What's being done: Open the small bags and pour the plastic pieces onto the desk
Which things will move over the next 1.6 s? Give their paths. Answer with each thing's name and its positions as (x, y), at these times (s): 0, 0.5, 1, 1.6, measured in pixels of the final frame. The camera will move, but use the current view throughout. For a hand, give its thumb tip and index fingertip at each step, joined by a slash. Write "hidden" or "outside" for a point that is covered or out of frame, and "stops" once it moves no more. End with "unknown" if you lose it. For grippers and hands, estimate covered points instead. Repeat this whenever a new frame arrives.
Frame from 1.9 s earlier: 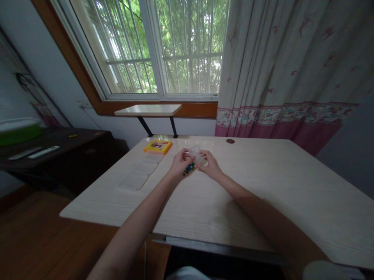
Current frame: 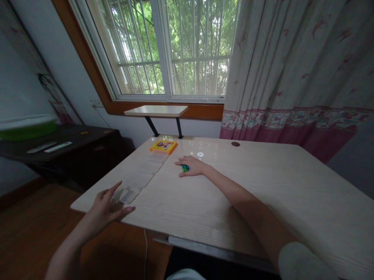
left hand: (128, 205)/(121, 184) (134, 199)/(129, 181) (134, 198)/(129, 180) (220, 180)/(218, 166)
right hand: (179, 178)/(175, 164) (177, 175)/(174, 165) (177, 174)/(175, 165) (240, 173)/(235, 166)

